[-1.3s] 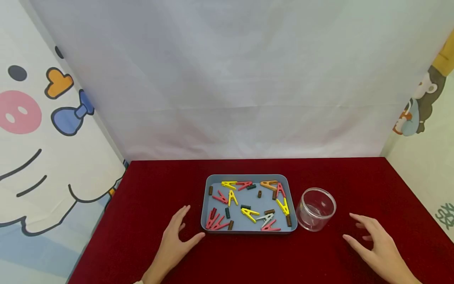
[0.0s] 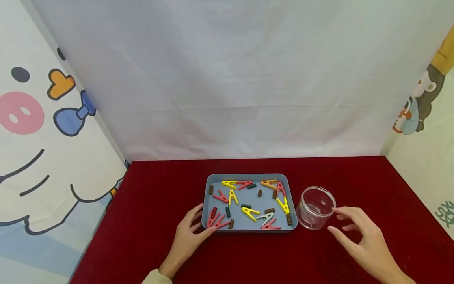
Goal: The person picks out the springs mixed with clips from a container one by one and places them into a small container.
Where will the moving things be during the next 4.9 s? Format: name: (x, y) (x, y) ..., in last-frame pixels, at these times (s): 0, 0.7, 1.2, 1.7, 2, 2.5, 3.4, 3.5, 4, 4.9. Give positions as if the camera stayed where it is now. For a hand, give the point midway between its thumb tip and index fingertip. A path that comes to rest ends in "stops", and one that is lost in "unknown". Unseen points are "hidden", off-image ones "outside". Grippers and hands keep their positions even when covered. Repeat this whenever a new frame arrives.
right hand: (322, 217) (308, 214) (301, 211) (291, 210) (285, 209) (276, 208) (264, 202) (263, 203) stops

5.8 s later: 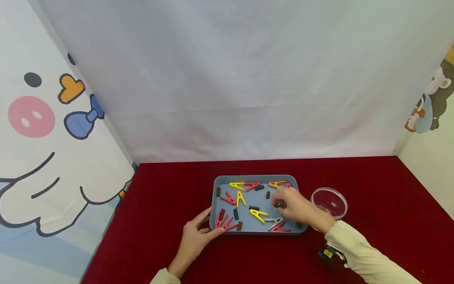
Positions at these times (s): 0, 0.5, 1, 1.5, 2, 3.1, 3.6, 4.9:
brown coil spring: (280, 204) (282, 204) (283, 203) (286, 202) (291, 202) (309, 203) (318, 203) hidden
right hand: (269, 203) (270, 203) (271, 202) (274, 201) (280, 201) (303, 201) (312, 199) (320, 197)

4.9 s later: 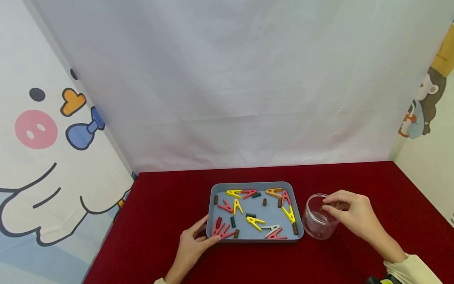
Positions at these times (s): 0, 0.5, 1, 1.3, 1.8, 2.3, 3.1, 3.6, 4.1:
right hand: (315, 202) (313, 201) (306, 201) (299, 204) (289, 210) (281, 213) (284, 220) stops

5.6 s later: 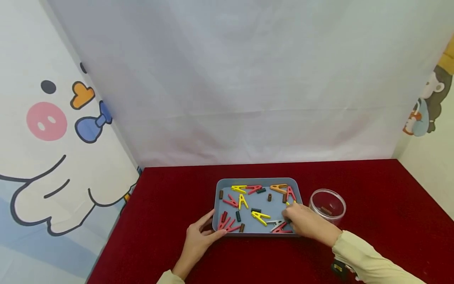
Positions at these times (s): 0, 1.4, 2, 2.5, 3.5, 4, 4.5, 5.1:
brown coil spring: (293, 225) (288, 220) (288, 220) (288, 219) (284, 212) (284, 208) (284, 207) (290, 206)
right hand: (286, 216) (282, 214) (282, 216) (282, 216) (277, 207) (277, 205) (278, 204) (284, 203)

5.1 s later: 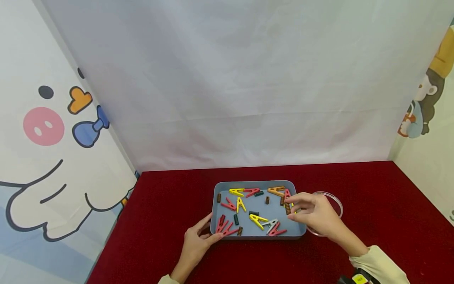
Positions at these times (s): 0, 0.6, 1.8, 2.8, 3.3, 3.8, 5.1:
brown coil spring: (287, 208) (300, 208) (321, 204) hidden hidden hidden hidden
right hand: (281, 205) (293, 204) (312, 200) (315, 198) (304, 194) (294, 191) (273, 192)

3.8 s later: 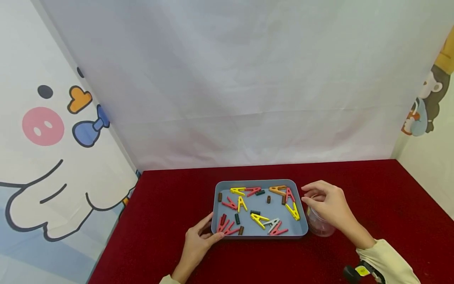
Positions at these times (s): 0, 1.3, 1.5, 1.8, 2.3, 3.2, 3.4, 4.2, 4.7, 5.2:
right hand: (296, 191) (275, 192) (273, 192) (274, 193) (274, 195) (273, 200) stops

